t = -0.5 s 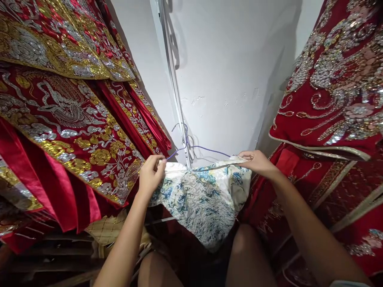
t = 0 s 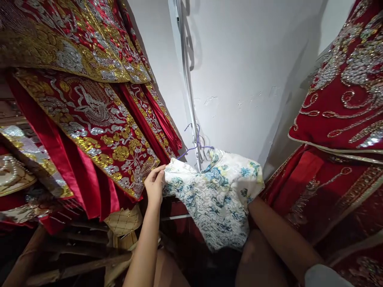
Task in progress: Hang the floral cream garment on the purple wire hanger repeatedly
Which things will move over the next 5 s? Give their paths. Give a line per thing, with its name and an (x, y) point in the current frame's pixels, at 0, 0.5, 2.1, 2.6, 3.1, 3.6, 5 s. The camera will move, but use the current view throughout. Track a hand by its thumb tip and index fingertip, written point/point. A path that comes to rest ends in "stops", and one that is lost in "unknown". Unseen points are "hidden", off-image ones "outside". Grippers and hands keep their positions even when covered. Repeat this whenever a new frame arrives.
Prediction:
floral cream garment: (211, 195) (208, 197) hidden (188, 203) (189, 205) (206, 183) (201, 183)
purple wire hanger: (203, 154) (204, 147) (196, 152) stops
left hand: (164, 170)/(164, 167) (160, 167)/(155, 162) unknown

